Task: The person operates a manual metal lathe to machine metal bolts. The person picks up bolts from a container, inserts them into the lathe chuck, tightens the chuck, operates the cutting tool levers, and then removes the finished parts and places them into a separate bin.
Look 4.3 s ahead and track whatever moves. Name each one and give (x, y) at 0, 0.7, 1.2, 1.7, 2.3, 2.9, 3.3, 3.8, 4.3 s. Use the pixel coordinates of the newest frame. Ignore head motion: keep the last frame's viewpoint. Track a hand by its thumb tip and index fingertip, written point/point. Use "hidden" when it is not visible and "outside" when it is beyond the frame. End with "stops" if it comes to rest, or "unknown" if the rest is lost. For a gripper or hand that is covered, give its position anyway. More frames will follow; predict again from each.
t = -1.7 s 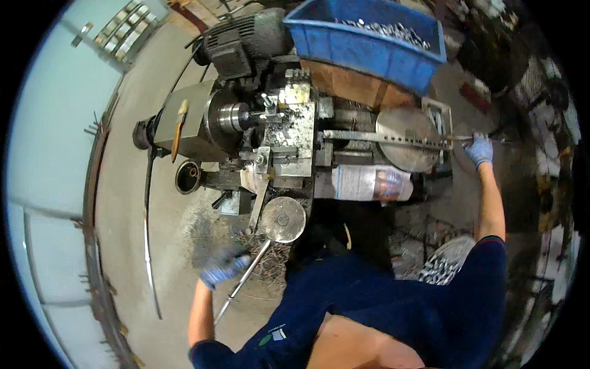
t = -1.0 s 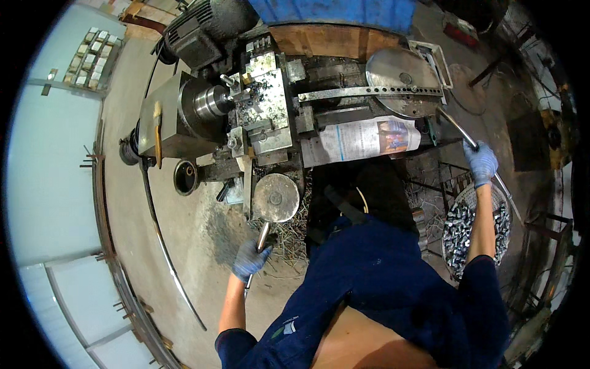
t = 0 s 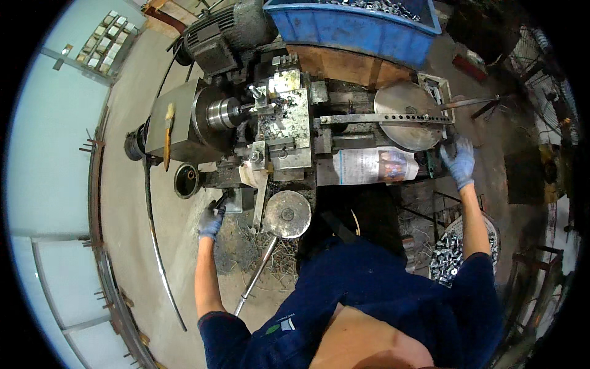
long bent chuck clamping lever: (155, 244) (155, 244) (158, 233) (161, 218) (153, 206) (156, 196) (153, 195) (156, 249) (156, 249)
small silver metal bolt: (247, 110) (247, 110) (252, 104) (259, 96) hidden hidden hidden hidden hidden
small silver metal bolt: hidden hidden hidden hidden hidden hidden hidden (399, 174) (315, 162)
left hand: (225, 209)/(216, 203) (234, 202)/(227, 201) (170, 244)/(166, 251) (179, 242)/(179, 239) (169, 236)/(169, 235) (171, 232)/(172, 233) (171, 233)/(174, 234) (280, 198)/(286, 182) (295, 179)/(310, 174)
right hand: (444, 148)/(457, 137) (417, 108)/(423, 103) (241, 140)/(240, 117) (236, 117)/(263, 95) (443, 99)/(446, 92) (447, 236)/(454, 238) (456, 224)/(455, 229) (447, 191)/(431, 184) (314, 222)/(310, 201)

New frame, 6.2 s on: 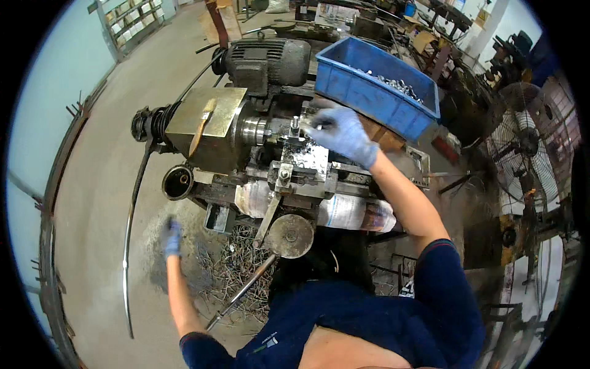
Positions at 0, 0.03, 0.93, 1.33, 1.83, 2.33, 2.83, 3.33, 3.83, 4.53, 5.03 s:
long steel carriage feed lever: (448, 173) (448, 173) (453, 186) (451, 243) (452, 239) (456, 183) stops
chrome cross-slide lever: (241, 292) (241, 292) (241, 292) (244, 278) (242, 281) (244, 285) stops
long bent chuck clamping lever: (127, 240) (127, 240) (127, 240) (127, 240) (127, 240) (127, 240) (127, 240) (127, 240) (158, 220) (158, 200) (164, 176)
small silver metal bolt: (273, 132) (273, 132) (273, 132) (273, 132) (273, 132) (273, 132) (273, 132) (273, 132) (319, 105) (396, 69) hidden
left hand: (175, 214)/(172, 210) (193, 217)/(189, 214) (224, 261)/(220, 249) (257, 278)/(252, 273) (253, 279)/(252, 273) (231, 240)/(227, 235) (224, 213)/(214, 215) (207, 212)/(202, 210) (164, 238)/(154, 240) (164, 222)/(163, 221) (160, 211)/(162, 211)
right hand: (312, 130)/(323, 128) (324, 135)/(334, 134) (442, 190)/(449, 183) (434, 226)/(441, 229) (436, 226)/(443, 227) (427, 198)/(438, 185) (415, 236)/(423, 236) (367, 158)/(373, 147) (273, 155)/(275, 137) (391, 72)/(399, 61) (469, 203)/(472, 207)

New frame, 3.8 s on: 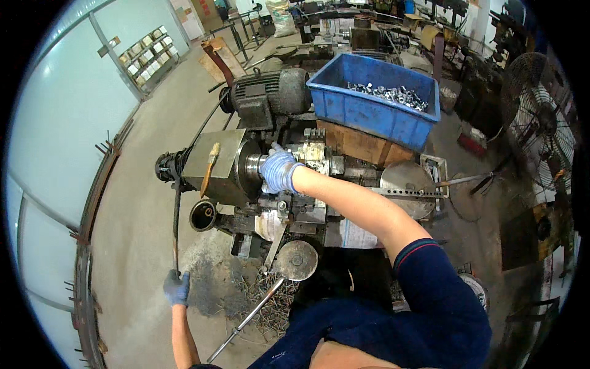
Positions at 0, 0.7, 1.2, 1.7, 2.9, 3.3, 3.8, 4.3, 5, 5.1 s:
long bent chuck clamping lever: (176, 258) (174, 241) (179, 220) (176, 210) (171, 258) (175, 261) (174, 260) (151, 260) (159, 264) (159, 264)
small silver metal bolt: (307, 134) (370, 77) hidden hidden hidden hidden hidden hidden hidden hidden
small silver metal bolt: hidden hidden hidden hidden (376, 196) hidden hidden hidden (277, 166) (277, 166)
left hand: (184, 273)/(176, 276) (183, 259)/(182, 259) (178, 250)/(181, 249) (193, 251)/(193, 252) (180, 277)/(178, 275) (186, 292)/(184, 289) (184, 289)/(180, 290) (149, 273)/(147, 272) (217, 240)/(216, 239) (223, 244)/(222, 243)
right hand: (268, 190)/(268, 172) (357, 83)/(365, 69) (480, 199)/(485, 202) (435, 299)/(442, 301) (376, 211)/(376, 206) (269, 192)/(277, 173) (248, 182)/(263, 168) (251, 176)/(265, 166) (436, 180)/(441, 178) (449, 184)/(455, 175)

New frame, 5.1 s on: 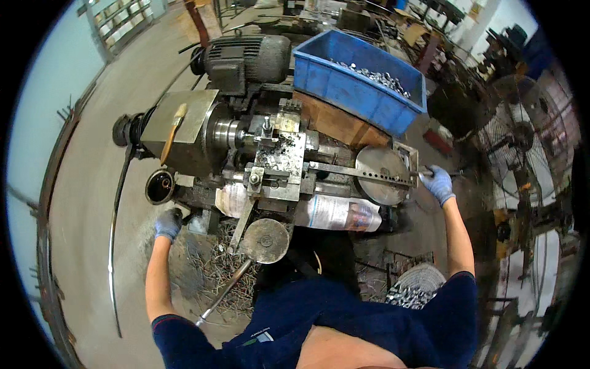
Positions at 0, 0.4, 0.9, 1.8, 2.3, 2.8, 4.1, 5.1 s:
long steel carriage feed lever: (442, 173) (442, 180) (432, 241) (438, 174) stops
long bent chuck clamping lever: (112, 242) (112, 242) (112, 242) (112, 242) (112, 242) (112, 242) (129, 208) (170, 197)
left hand: (180, 219)/(179, 218) (211, 269)/(208, 259) (237, 285)/(230, 279) (240, 279)/(235, 276) (197, 221)/(188, 217) (197, 224)/(192, 223) (136, 241)/(136, 240) (184, 219)/(183, 211)
right hand: (421, 175)/(427, 166) (428, 182)/(436, 175) (417, 221)/(425, 226) (415, 176)/(428, 162) (401, 227)/(409, 226) (381, 172)/(386, 168) (357, 80)/(368, 66) (403, 280)/(411, 284)

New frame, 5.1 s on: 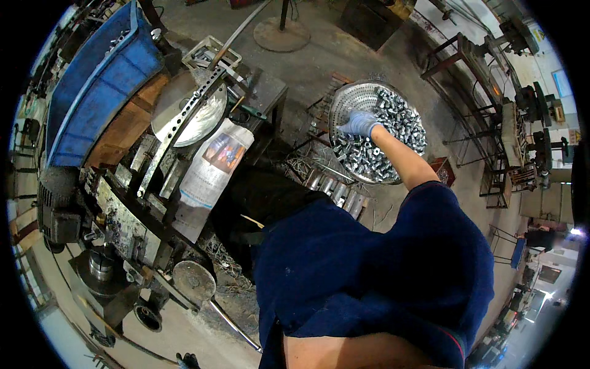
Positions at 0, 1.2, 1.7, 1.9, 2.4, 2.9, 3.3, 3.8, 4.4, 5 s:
long steel carriage feed lever: (235, 35) (235, 35) (235, 35) (235, 35) (235, 35) (235, 35) (235, 35) (235, 35) (247, 25) (302, 59)
long bent chuck clamping lever: (138, 349) hidden hidden outside outside (183, 367) outside stops
small silver metal bolt: hidden hidden hidden (158, 261) (103, 265) (104, 256) (105, 249) (107, 242) stops
left hand: (165, 328)/(160, 321) (165, 250)/(159, 238) (148, 259)/(143, 248) (160, 263)/(156, 251) (156, 335)/(150, 329) (211, 362)/(207, 366) outside (179, 343)/(174, 345) (191, 310)/(188, 309) (245, 308)/(236, 308)
right hand: (340, 130)/(351, 122) (324, 114)/(336, 110) (184, 287)/(167, 243) (192, 291)/(173, 259) (130, 284)/(118, 254) (116, 273)/(109, 252) (105, 275)/(103, 246) (92, 238)/(94, 216) (239, 49)/(235, 33) (274, 71)/(286, 61)

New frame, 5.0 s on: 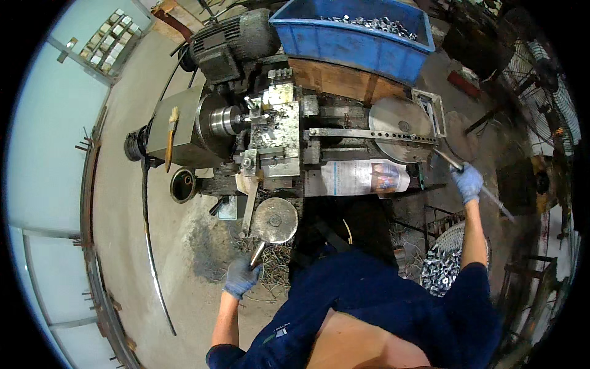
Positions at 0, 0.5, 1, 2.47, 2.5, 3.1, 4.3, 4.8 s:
long steel carriage feed lever: (472, 180) (467, 203) (467, 119) (460, 118) stops
chrome cross-slide lever: (249, 268) (248, 264) (246, 274) (241, 282) stops
long bent chuck clamping lever: (149, 247) (149, 247) (149, 247) (145, 238) (146, 242) (156, 217) (159, 191) (161, 194)
small silver metal bolt: (244, 119) (244, 119) (244, 119) hidden hidden (269, 83) hidden hidden
left hand: (261, 269)/(255, 260) (260, 265)/(254, 259) (262, 263)/(257, 262) (149, 234)/(144, 236) (158, 237)/(152, 241) (172, 243)/(173, 241) (168, 236)/(171, 231) (165, 238)/(169, 233)
right hand: (452, 167)/(463, 169) (448, 182)/(457, 185) (447, 122)/(456, 110) (231, 143)/(238, 124) (233, 143)/(238, 124) (262, 87)/(299, 78) (448, 243)/(455, 247) (463, 228)/(459, 234)

